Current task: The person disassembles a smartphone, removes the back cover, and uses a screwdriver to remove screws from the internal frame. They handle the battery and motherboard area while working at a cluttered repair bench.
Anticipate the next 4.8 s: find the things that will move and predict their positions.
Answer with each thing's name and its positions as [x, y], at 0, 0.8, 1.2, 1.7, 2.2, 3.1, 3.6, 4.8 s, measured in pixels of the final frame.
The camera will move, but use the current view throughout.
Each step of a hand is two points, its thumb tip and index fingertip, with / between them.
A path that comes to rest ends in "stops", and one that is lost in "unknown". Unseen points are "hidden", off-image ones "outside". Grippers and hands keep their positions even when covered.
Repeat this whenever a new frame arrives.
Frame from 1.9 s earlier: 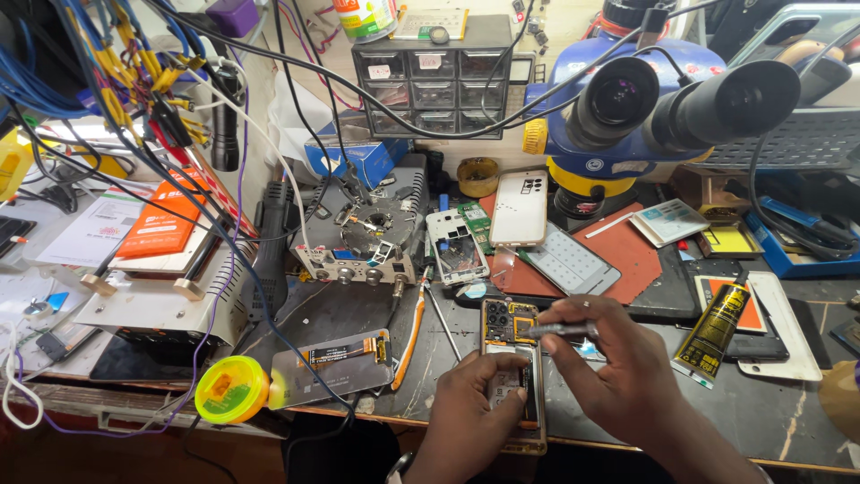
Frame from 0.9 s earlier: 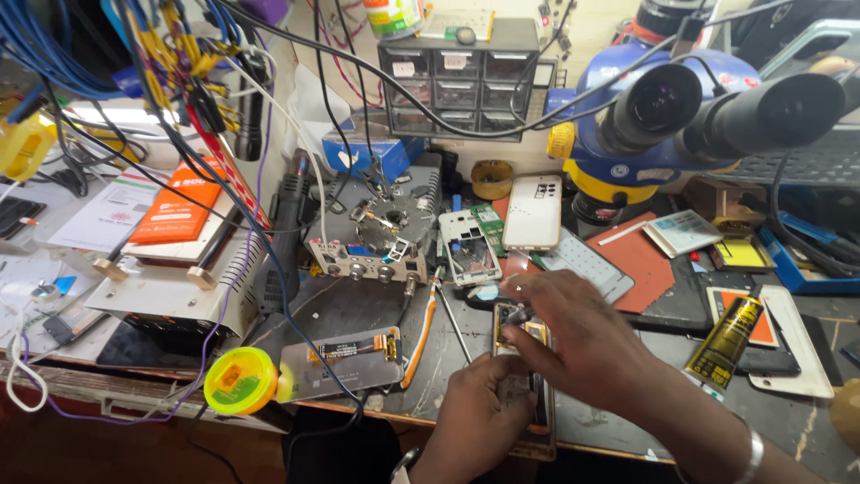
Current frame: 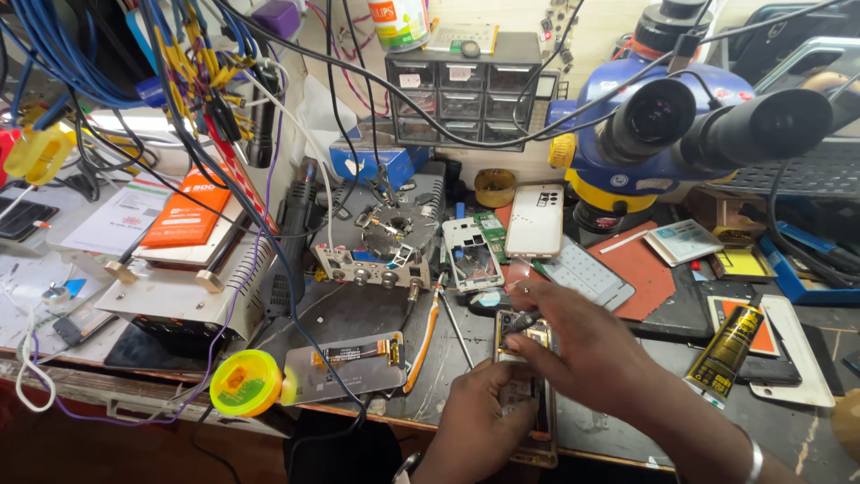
opened smartphone with exposed internals: [524, 383] [504, 371] [505, 374] [506, 374] [506, 371] [505, 371] [487, 367] [466, 365]
silver precision screwdriver: [523, 321] [629, 369] [638, 372] [684, 354] hidden hidden hidden [624, 379]
white phone back cover with clear case: [535, 219] [535, 219] [535, 219] [535, 219] [535, 219] [544, 237] [581, 349] [568, 388]
gray phone panel with keypad pattern: [585, 274] [585, 274] [585, 274] [585, 274] [609, 255] [647, 258] stops
left hand: [530, 403]/[532, 375] [516, 396]/[513, 368] [516, 398]/[514, 380] [518, 393]/[514, 379] [516, 391]/[511, 375] [517, 393]/[511, 375] [497, 386]/[491, 374] [474, 380]/[470, 367]
right hand: [513, 337]/[514, 295] [622, 376]/[645, 344] [630, 371]/[657, 345] [655, 331]/[679, 298] [611, 288]/[649, 233] [574, 285]/[571, 275] [665, 413]/[636, 390] [608, 382]/[608, 369]

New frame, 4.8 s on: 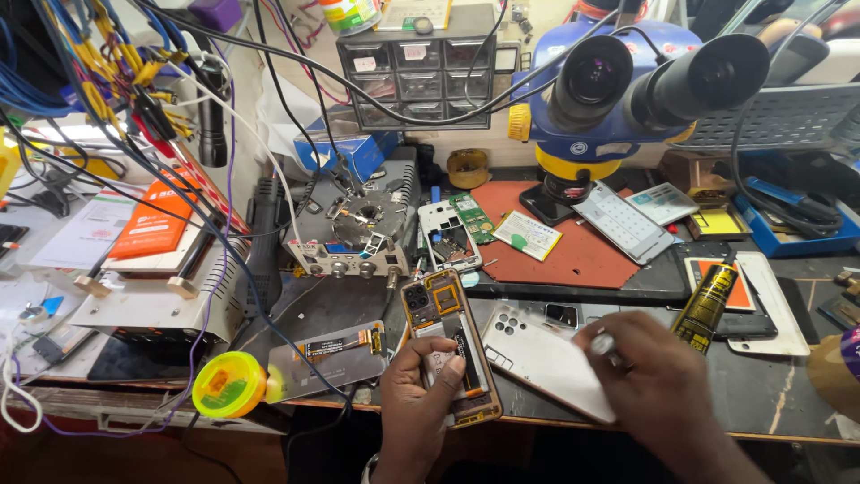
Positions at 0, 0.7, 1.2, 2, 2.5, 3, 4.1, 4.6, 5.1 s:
opened smartphone with exposed internals: [450, 347] [468, 350] [462, 358] [470, 349] [476, 350] stops
silver precision screwdriver: [605, 347] [688, 278] [699, 363] [586, 361] [562, 349] [559, 353] [558, 356] [559, 356] [572, 314]
left hand: [459, 361]/[455, 349] [483, 377]/[471, 356] [476, 383]/[466, 362] [487, 380]/[482, 358] [493, 377]/[497, 365] stops
right hand: [589, 351]/[589, 338] [668, 271]/[686, 269] [679, 360]/[682, 345] [588, 373]/[601, 348] [560, 365]/[570, 336] [559, 369]/[568, 339] [560, 371]/[566, 343] [559, 370]/[566, 343] [565, 331]/[582, 300]

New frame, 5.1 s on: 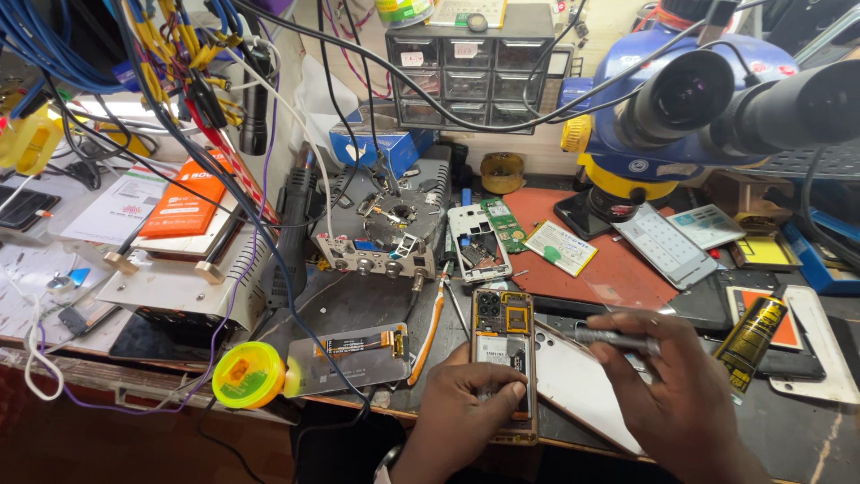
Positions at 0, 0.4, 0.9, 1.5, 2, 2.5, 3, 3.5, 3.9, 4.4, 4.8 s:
opened smartphone with exposed internals: [503, 363] [506, 366] [507, 366] [506, 371] [504, 367] [502, 362] [491, 352] [486, 348] [487, 348] [497, 359] [514, 373]
silver precision screwdriver: [609, 337] [580, 300] [547, 293] [553, 290] [558, 288] [544, 288] [565, 291] [549, 318] [549, 317] [564, 288] [563, 290]
left hand: [518, 391]/[521, 381] [521, 393]/[522, 383] [518, 392]/[522, 384] [516, 397]/[520, 392] [512, 393]/[516, 383] [517, 389]/[518, 376] [505, 371]/[505, 358] [502, 365]/[503, 356] [504, 365]/[503, 353] [506, 372]/[510, 362] [520, 388]/[522, 381]
right hand: [600, 354]/[621, 324] [574, 313]/[586, 285] [537, 309]/[547, 268] [542, 314]/[539, 272] [552, 310]/[551, 263] [534, 311]/[540, 266] [551, 314]/[554, 266] [543, 338]/[539, 291] [542, 337]/[539, 290] [550, 309]/[567, 261] [550, 302]/[570, 256]

